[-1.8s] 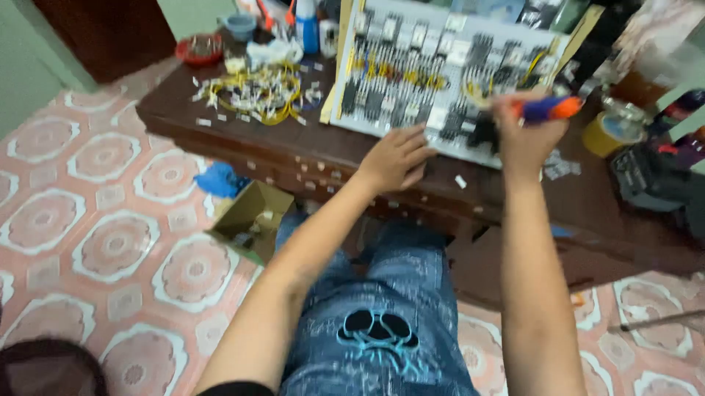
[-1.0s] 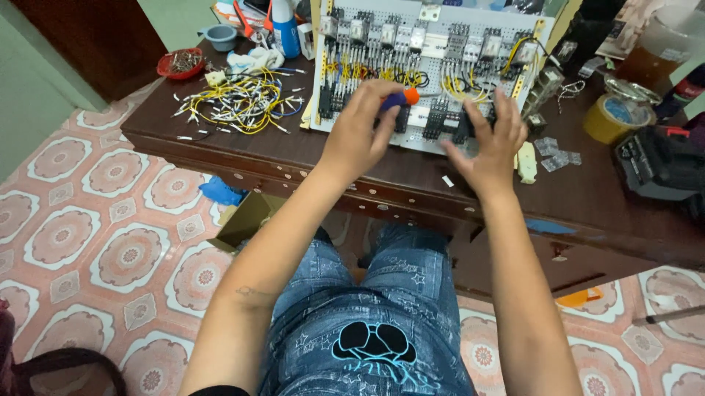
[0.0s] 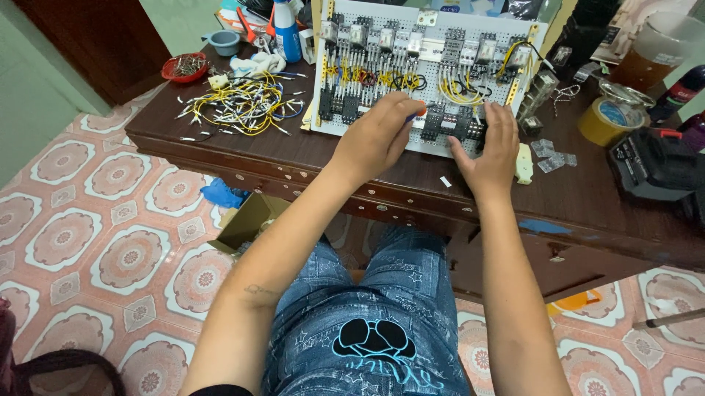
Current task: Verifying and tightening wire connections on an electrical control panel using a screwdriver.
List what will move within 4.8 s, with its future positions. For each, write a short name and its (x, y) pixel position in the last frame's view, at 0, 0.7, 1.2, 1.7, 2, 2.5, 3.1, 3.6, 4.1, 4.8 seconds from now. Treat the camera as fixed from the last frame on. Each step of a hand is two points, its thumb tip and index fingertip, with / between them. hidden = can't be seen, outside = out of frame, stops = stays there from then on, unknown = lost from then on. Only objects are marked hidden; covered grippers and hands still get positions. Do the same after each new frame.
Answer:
blue and orange screwdriver: (418, 113) hidden hidden hidden hidden hidden hidden hidden (438, 102) hidden
left hand: (410, 120)/(422, 106) (438, 112)/(461, 91) (439, 107)/(449, 109) (450, 104)/(424, 86) (445, 106)/(450, 83) (437, 107)/(431, 100) (456, 110)/(443, 86) (436, 111)/(465, 64) (449, 103)/(437, 92) (437, 109)/(443, 104)

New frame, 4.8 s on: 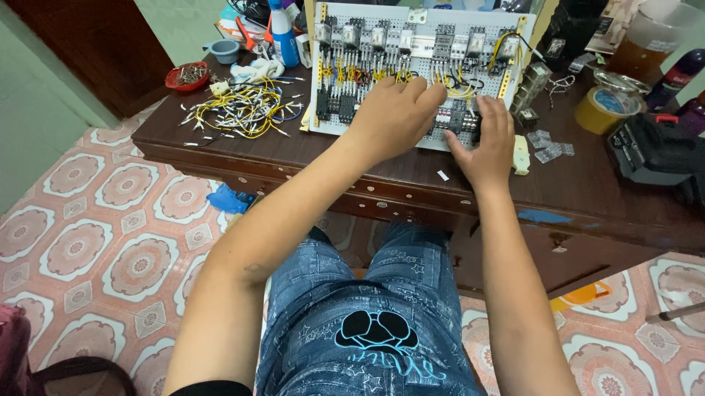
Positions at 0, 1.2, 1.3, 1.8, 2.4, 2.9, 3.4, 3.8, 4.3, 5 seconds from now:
left hand: (429, 102)/(434, 97) (451, 108)/(500, 74) (455, 103)/(469, 77) (473, 109)/(483, 65) (443, 103)/(471, 86) (449, 112)/(435, 99) (440, 111)/(426, 111) (442, 116)/(476, 95) (459, 108)/(499, 68) (450, 98)/(501, 64)

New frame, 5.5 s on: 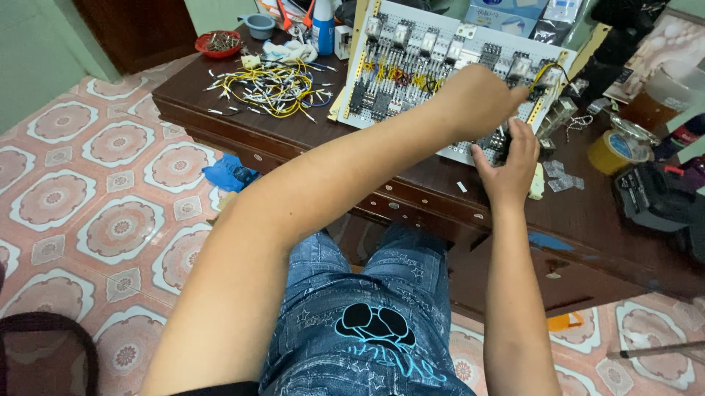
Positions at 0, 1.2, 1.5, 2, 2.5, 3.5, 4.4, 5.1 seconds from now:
left hand: (493, 105)/(527, 86) (504, 100)/(541, 83) (496, 110)/(530, 77) (483, 105)/(465, 96) (493, 94)/(487, 85) (403, 139)/(405, 140) (402, 155)/(406, 151) (400, 155)/(404, 153)
right hand: (475, 144)/(509, 119) (476, 144)/(511, 118) (476, 144)/(510, 118) (477, 146)/(512, 119) (476, 144)/(510, 119) (441, 136)/(464, 116) (453, 118)/(475, 101) (468, 113)/(467, 106)

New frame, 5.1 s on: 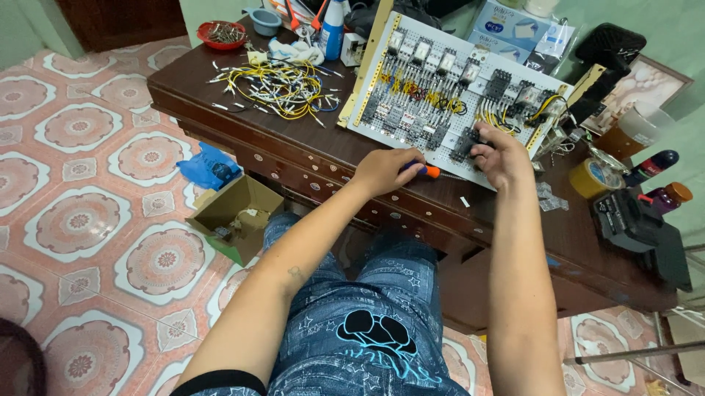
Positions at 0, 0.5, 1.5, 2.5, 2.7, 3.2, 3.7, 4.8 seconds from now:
blue and orange screwdriver: (427, 171) (427, 171) (429, 172) (415, 163) (416, 166) (520, 160) (523, 124) (508, 119)
right hand: (482, 131)/(478, 123) (475, 124)/(474, 124) (477, 128)/(477, 119) (408, 181)/(424, 154) (411, 178)/(426, 153) (514, 159)/(569, 151) (520, 124)/(565, 116) (504, 123)/(541, 103)

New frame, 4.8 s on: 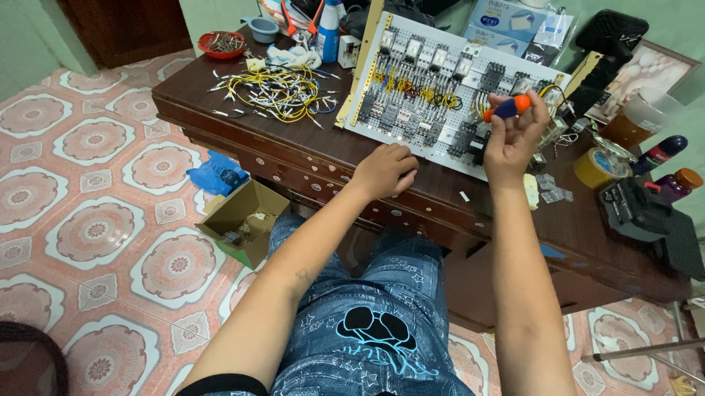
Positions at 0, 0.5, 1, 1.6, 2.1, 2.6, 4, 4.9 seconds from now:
blue and orange screwdriver: (501, 110) (502, 110) (503, 105) (502, 109) (513, 97) (511, 114) (491, 108) (500, 114)
right hand: (498, 114)/(533, 92) (498, 113)/(531, 90) (486, 108)/(528, 86) (494, 94)/(525, 106) (528, 83)/(518, 79) (503, 85)/(515, 97) (473, 115)/(482, 93) (493, 111)/(496, 91)

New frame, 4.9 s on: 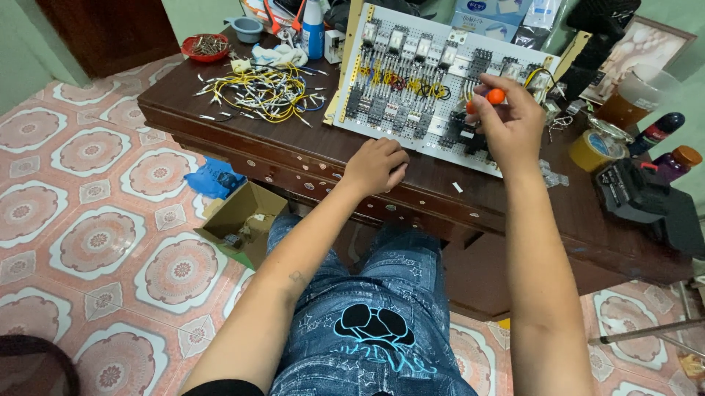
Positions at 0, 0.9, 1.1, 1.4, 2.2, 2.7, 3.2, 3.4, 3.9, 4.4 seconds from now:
blue and orange screwdriver: (483, 102) (493, 114) (487, 108) (486, 109) (494, 115) (453, 133) (424, 169) (386, 258) (373, 261) (382, 244)
left hand: (405, 167)/(405, 161) (406, 167)/(403, 161) (406, 167)/(403, 162) (406, 167)/(403, 161) (406, 165)/(403, 162) (405, 166)/(403, 160) (406, 167)/(404, 161) (429, 179)/(430, 159) (377, 266)/(383, 245) (379, 256)/(377, 240)
right hand: (478, 99)/(480, 78) (474, 112)/(507, 99) (493, 114)/(501, 86) (483, 106)/(504, 98) (474, 112)/(512, 104) (456, 130)/(439, 112) (451, 133)/(444, 122) (434, 151)/(430, 152) (390, 264)/(387, 250) (425, 256)/(415, 251)

